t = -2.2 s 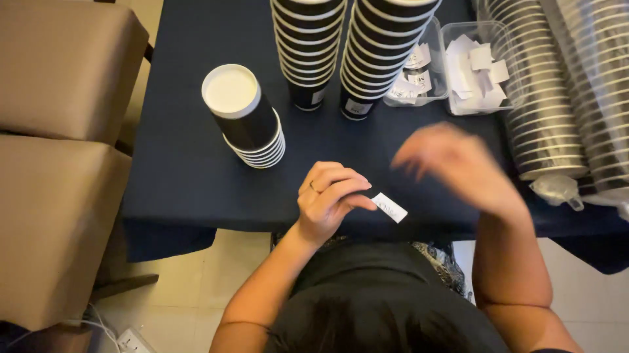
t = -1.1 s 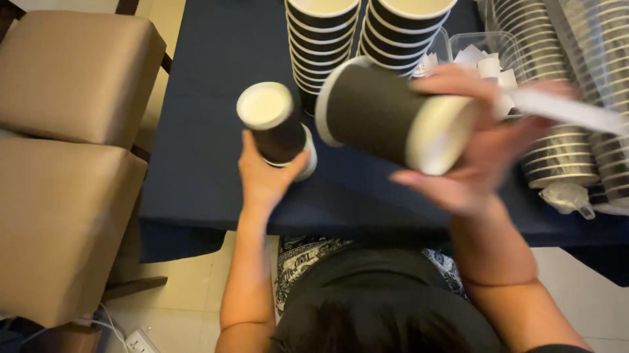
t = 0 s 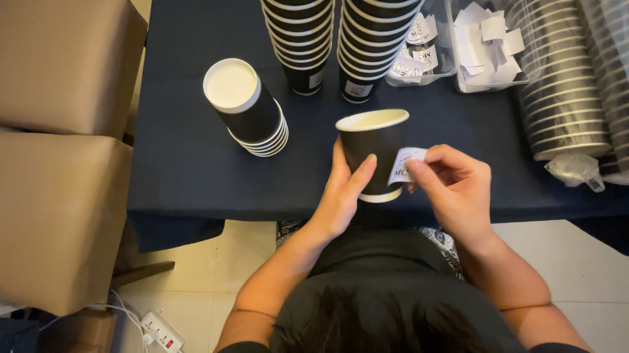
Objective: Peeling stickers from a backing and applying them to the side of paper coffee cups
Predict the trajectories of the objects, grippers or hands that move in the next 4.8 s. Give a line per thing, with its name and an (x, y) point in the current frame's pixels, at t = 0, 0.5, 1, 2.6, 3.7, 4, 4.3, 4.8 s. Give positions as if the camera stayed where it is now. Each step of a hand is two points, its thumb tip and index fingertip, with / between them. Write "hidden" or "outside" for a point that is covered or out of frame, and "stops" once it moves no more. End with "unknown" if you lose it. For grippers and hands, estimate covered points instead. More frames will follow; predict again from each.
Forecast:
black paper cup: (374, 155) (378, 159) (381, 168) hidden hidden hidden hidden hidden
white MC logo sticker: (406, 166) (391, 169) (388, 179) hidden hidden hidden hidden hidden
white MC logo sticker: hidden hidden hidden hidden (371, 118) (352, 124) (352, 135) (350, 137)
left hand: (372, 161)/(354, 126) (382, 173)/(353, 129) (378, 174)/(359, 135) (285, 132)/(209, 109) (362, 149)/(361, 121) (349, 141)/(350, 116) (356, 148)/(356, 131) (359, 148)/(354, 135)
right hand: (407, 165)/(412, 169) (393, 169)/(399, 175) (388, 167)/(415, 186) outside (380, 125)/(382, 124) (359, 148)/(353, 136) (363, 146)/(370, 133) (365, 147)/(365, 142)

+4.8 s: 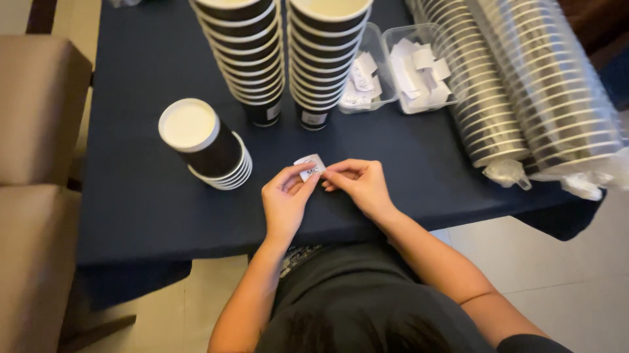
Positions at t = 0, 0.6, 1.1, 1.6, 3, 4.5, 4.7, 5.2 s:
white MC logo sticker: (311, 168) (307, 166) (306, 167) (307, 168) (307, 168) (312, 170) (294, 164) (313, 190)
white sticker backing paper: hidden hidden hidden hidden hidden (332, 164) (430, 65) (405, 91)
left hand: (320, 178)/(314, 166) (319, 176)/(309, 164) (319, 176)/(309, 164) (320, 176)/(308, 162) (321, 177)/(311, 164) (296, 173)/(298, 171) (280, 178)/(282, 172) (313, 212)/(300, 209)
right hand: (326, 176)/(325, 170) (327, 174)/(326, 170) (327, 174)/(327, 172) (328, 174)/(327, 172) (327, 175)/(326, 173) (352, 159)/(354, 161) (439, 85)/(434, 87) (331, 181)/(332, 179)

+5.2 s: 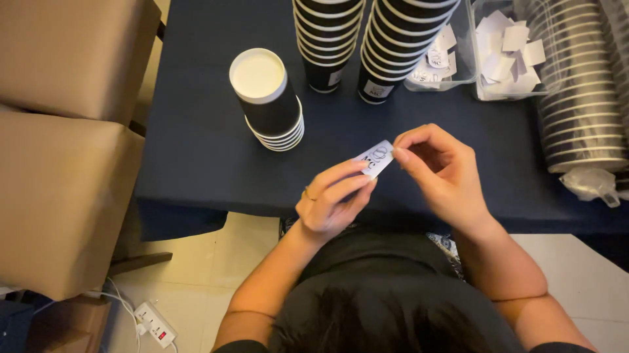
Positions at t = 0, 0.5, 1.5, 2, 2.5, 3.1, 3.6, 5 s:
black paper cup: (265, 91) (284, 97) (382, 157) (384, 155) (388, 159) (386, 166) (375, 162) hidden
black paper cup: hidden hidden (260, 97) (260, 97) (260, 97) (260, 97) (260, 97) (277, 107)
short stack of black paper cups: (273, 123) (287, 121) (269, 118) (269, 118) (269, 118) (269, 118) (269, 118) (279, 126)
white MC logo sticker: (375, 159) (346, 86) (353, 241) (409, 169) (398, 166) (392, 170) (381, 167) hidden
left hand: (372, 182)/(360, 176) (316, 134)/(258, 96) (356, 160)/(370, 154) (365, 154)/(368, 124) (374, 169)/(367, 126) (381, 173)/(367, 133) (366, 172)/(349, 136) (306, 142)/(250, 107)
right hand: (396, 153)/(398, 151) (359, 154)/(386, 93) (380, 220)/(380, 222) (422, 156)/(433, 158) (404, 161)/(421, 164) (398, 150)/(431, 140) (378, 167)/(418, 151) unknown

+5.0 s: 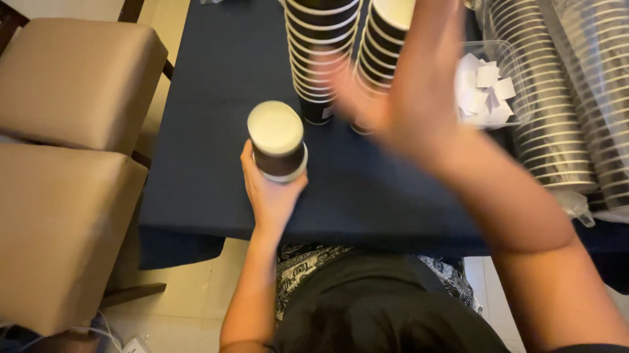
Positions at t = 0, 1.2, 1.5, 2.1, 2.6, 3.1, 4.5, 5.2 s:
black paper cup: (277, 140) (379, 178) (344, 167) (379, 167) stops
short stack of black paper cups: (279, 157) (258, 143) stops
white MC logo sticker: hidden hidden hidden (425, 81) (383, 167) (379, 177) (372, 182) (373, 183)
left hand: (304, 172)/(252, 140) (351, 211)/(288, 162) (375, 191)/(329, 146) (352, 196)/(337, 163) (388, 194)/(394, 173) (391, 192)/(383, 178) (393, 201)/(381, 177) (394, 202)/(381, 179)

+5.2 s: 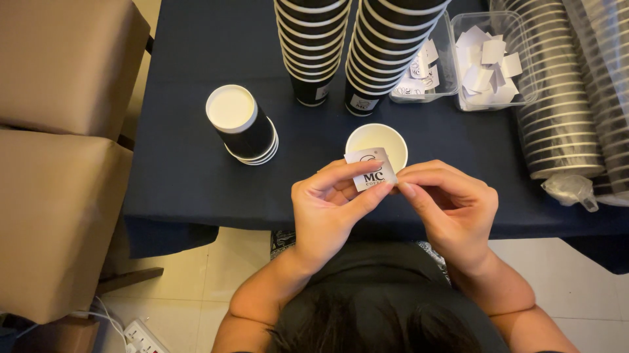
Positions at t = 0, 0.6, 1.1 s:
white MC logo sticker: (371, 170) (371, 171) (383, 173)

